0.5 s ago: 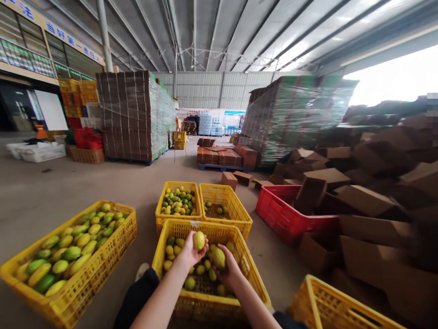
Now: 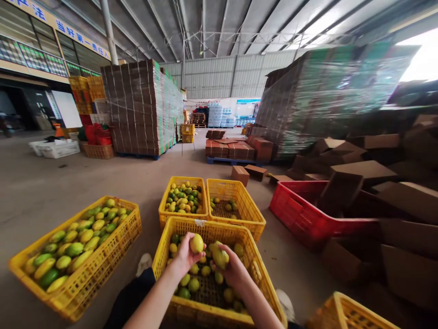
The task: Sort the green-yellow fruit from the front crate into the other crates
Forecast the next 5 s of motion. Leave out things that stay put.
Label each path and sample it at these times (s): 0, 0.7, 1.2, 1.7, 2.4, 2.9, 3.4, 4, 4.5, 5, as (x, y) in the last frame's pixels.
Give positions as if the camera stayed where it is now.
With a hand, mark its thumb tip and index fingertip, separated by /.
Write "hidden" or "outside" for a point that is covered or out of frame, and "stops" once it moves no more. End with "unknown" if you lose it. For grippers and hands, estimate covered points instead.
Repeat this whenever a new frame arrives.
small yellow-green lemon: (197, 244) (207, 241) (202, 242) (201, 246) (205, 309) hidden hidden hidden hidden hidden
large yellow-green lemon: (220, 258) (223, 243) (222, 248) (220, 253) (246, 254) (241, 260) (222, 237) hidden hidden hidden
left hand: (194, 233)/(200, 239) (214, 249)/(209, 234) (201, 230)/(205, 236) (199, 237)/(207, 241) (219, 299)/(215, 300) (200, 269)/(197, 276) (177, 267)/(174, 265) (182, 284)/(179, 281) (214, 278)/(218, 271) (220, 256)/(220, 255)
right hand: (217, 244)/(215, 247) (216, 250)/(221, 235) (221, 239)/(222, 235) (219, 242)/(214, 244) (244, 238)/(238, 239) (240, 244)/(233, 245) (223, 228)/(223, 231) (236, 248)/(232, 243) (263, 260)/(261, 255) (263, 257)/(263, 252)

